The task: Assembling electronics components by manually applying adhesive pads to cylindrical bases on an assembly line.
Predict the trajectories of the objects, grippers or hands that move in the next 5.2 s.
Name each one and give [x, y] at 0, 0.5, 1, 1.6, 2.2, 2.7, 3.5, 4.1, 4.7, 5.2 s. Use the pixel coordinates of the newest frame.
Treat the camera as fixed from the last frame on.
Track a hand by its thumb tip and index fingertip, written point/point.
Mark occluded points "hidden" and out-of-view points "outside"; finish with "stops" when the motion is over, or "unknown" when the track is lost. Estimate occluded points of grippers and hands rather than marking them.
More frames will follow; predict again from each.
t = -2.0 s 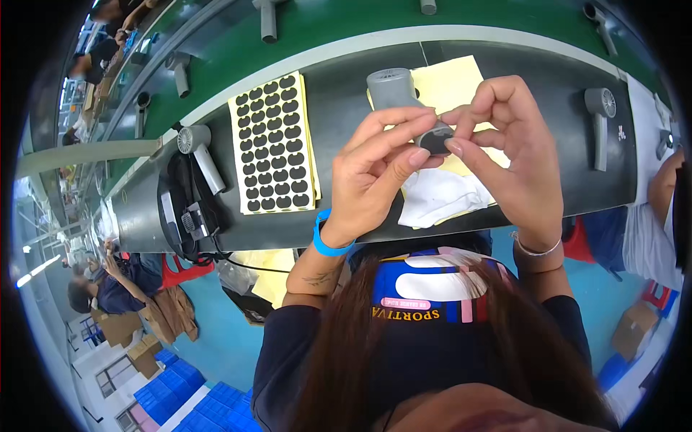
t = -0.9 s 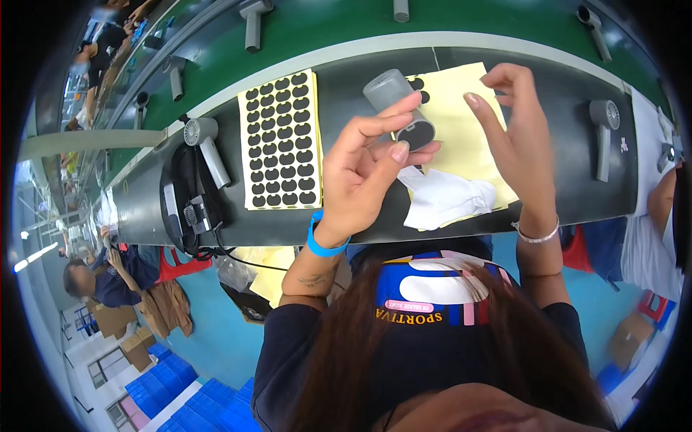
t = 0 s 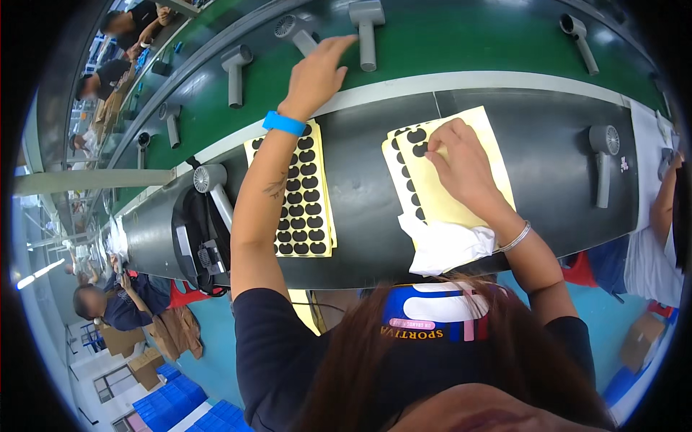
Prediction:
gray handheld fan: [367, 30] [365, 60] [387, 145] [409, 159] [415, 162] [416, 164] [418, 171] [412, 174] [400, 183] [401, 193]
black adhesive pad: [421, 149] [420, 148] [438, 139] [463, 193] [448, 200] [448, 200] [452, 205] [450, 203] [433, 194] [438, 200]
left hand: [341, 66]/[347, 48] [348, 65]/[343, 40] [383, 164]/[369, 126] [438, 201]/[431, 158] [440, 206]/[443, 164] [440, 205]/[445, 166] [447, 209]/[452, 173] [445, 210]/[451, 177] [429, 203]/[427, 167] [439, 209]/[436, 173]
right hand: [434, 156]/[436, 143] [432, 150]/[433, 142] [449, 135]/[450, 129] [478, 194]/[483, 177] [467, 192]/[487, 162] [468, 191]/[487, 166] [471, 196]/[486, 166] [476, 191]/[495, 158] [457, 201]/[449, 180] [456, 200]/[460, 195]

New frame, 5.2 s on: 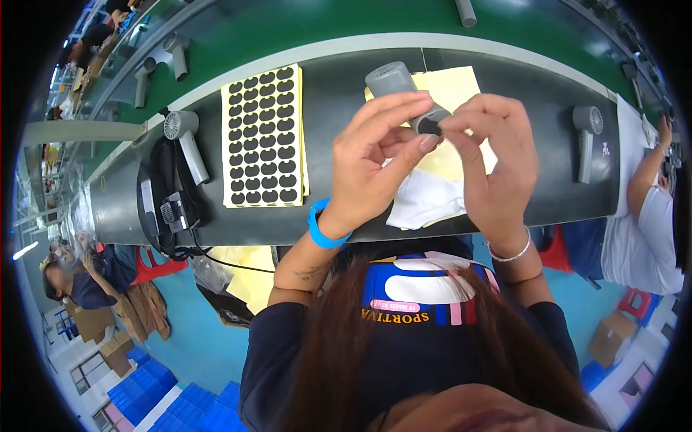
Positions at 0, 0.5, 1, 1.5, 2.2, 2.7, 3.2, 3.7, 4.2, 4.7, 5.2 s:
gray handheld fan: [400, 91] [392, 101] [387, 101] [353, 113] [330, 78] outside outside stops
gray handheld fan: hidden hidden hidden outside outside outside outside outside outside outside [288, 19]
black adhesive pad: [429, 127] [438, 126] [440, 127] [420, 130] [387, 128] hidden hidden hidden hidden hidden hidden
black adhesive pad: hidden hidden hidden hidden hidden [403, 85] [403, 85] [407, 91] [419, 85] [409, 83] [434, 68]
left hand: [428, 144]/[427, 103] [432, 142]/[434, 102] [436, 145]/[438, 105] [409, 138]/[418, 102] [409, 124]/[402, 103] [351, 133]/[355, 106] [414, 165]/[415, 137] [416, 172]/[416, 145] [411, 170]/[413, 141] [292, 39]/[311, 21] [261, 28]/[261, 15]
right hand: [448, 130]/[453, 123] [455, 122]/[489, 89] [455, 125]/[492, 94] [440, 129]/[418, 85] [413, 125]/[391, 96] [465, 17]/outside [410, 86]/[415, 76] [410, 86]/[413, 81] [405, 85]/[407, 79] [409, 95]/[411, 89] [432, 77]/[435, 70]

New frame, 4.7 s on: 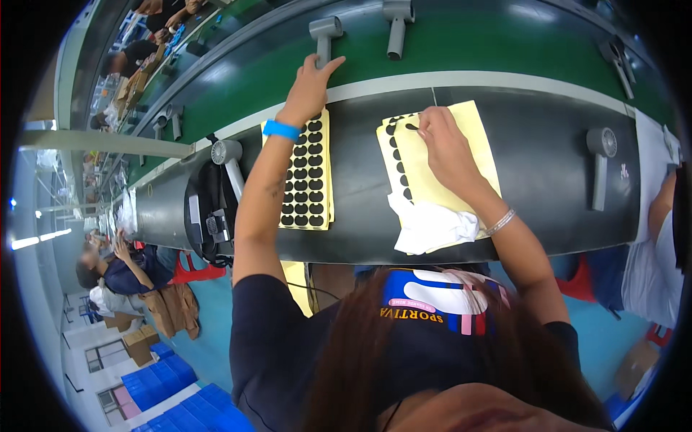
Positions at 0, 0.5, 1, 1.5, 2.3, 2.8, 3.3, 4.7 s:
gray handheld fan: [324, 39] [301, 86] [371, 163] [379, 161] [382, 154] [382, 154] [383, 155] [367, 141]
black adhesive pad: [412, 127] [424, 117] [389, 217] [388, 206] [395, 188] [396, 190] [400, 193] [365, 164]
left hand: [322, 79]/[338, 63] [287, 82]/[288, 67] [406, 192]/[401, 154] [417, 202]/[416, 162] [416, 191]/[418, 159] [417, 192]/[416, 161] [415, 192]/[417, 166] [405, 178]/[388, 146]
right hand: [424, 133]/[424, 128] [439, 117]/[442, 111] [449, 184]/[451, 179] [441, 189]/[462, 159] [442, 182]/[465, 160] [440, 183]/[462, 161] [438, 187]/[456, 162] [405, 169]/[384, 139]

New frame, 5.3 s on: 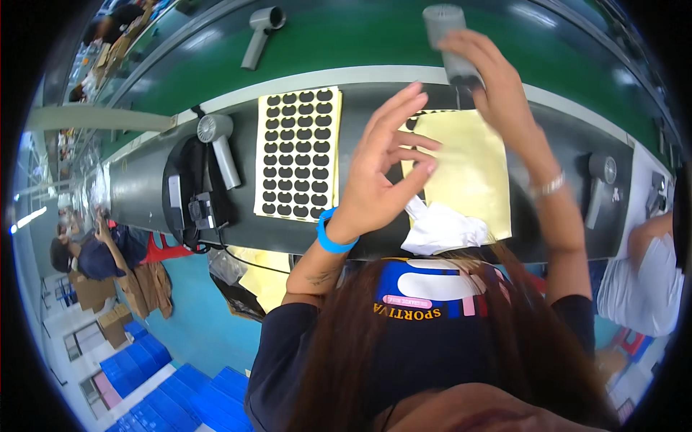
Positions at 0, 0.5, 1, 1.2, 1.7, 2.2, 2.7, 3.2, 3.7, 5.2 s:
gray handheld fan: [452, 45] [477, 21] stops
yellow backing sheet: [462, 173] [470, 179] [290, 99] [192, 206] [222, 280] hidden hidden hidden hidden hidden
white cloth: [443, 229] [443, 229] [443, 229] [435, 189] [436, 185] [445, 178] [471, 182] [461, 180] stops
left hand: [431, 167]/[428, 106] [452, 189]/[459, 161] [273, 143]/[265, 162] [198, 222]/[179, 224] [227, 279]/[216, 291] [190, 274]/[180, 271] [467, 189]/[477, 148] [474, 194]/[477, 150] [477, 194]/[474, 152] [471, 189]/[473, 149]
right hand: [475, 77]/[448, 46] [511, 63]/[504, 39] [494, 135]/[493, 113] [457, 184]/[449, 148] [456, 176]/[449, 149] [478, 157]/[472, 145] [489, 143]/[483, 119] [492, 142]/[484, 120] [491, 135]/[485, 120] [492, 136]/[490, 131]

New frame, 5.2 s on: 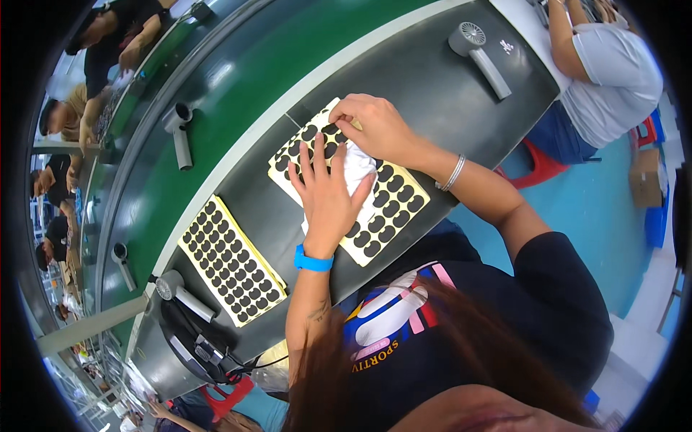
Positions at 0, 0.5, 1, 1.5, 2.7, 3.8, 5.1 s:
gray handheld fan: [478, 56] [478, 56] [478, 56] [477, 57] [288, 188] [296, 188] hidden
black adhesive pad: [330, 129] [504, 105] [491, 98] hidden [360, 184] [345, 200] [344, 201]
left hand: [370, 176]/[341, 146] [360, 186]/[336, 152] [341, 180]/[324, 149] [331, 184]/[327, 165] [342, 201]/[306, 180] [351, 216]/[329, 179] unknown
right hand: [342, 122]/[338, 120] [490, 95]/[503, 67] [482, 93]/[507, 69] [477, 80]/[448, 47] [371, 181]/[363, 162] [364, 191]/[350, 137] [362, 191]/[347, 137]

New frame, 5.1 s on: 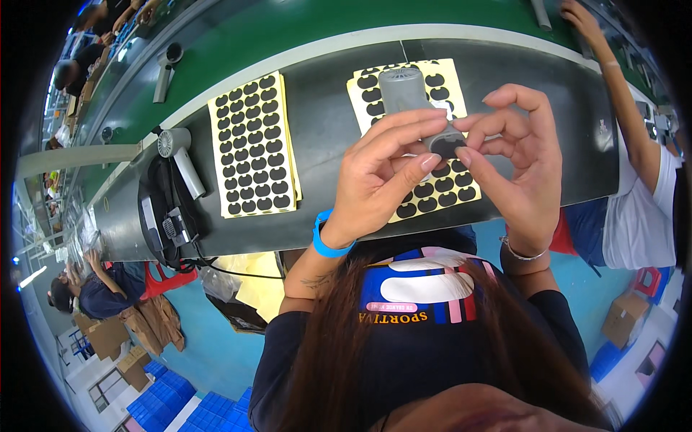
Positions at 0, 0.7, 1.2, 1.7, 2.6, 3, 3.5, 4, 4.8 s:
gray handheld fan: hidden [439, 100] [443, 105] [434, 115] [422, 76] [365, 66] outside outside outside
black adhesive pad: [448, 148] [449, 149] [450, 152] [453, 158] [421, 112] hidden hidden hidden hidden
right hand: [466, 150]/[490, 96] [467, 149]/[488, 101] [468, 153]/[491, 105] [474, 148]/[497, 103] [426, 122]/[415, 90] [421, 111]/[403, 79] outside [442, 84]/[442, 76] [518, 30]/[535, 13]

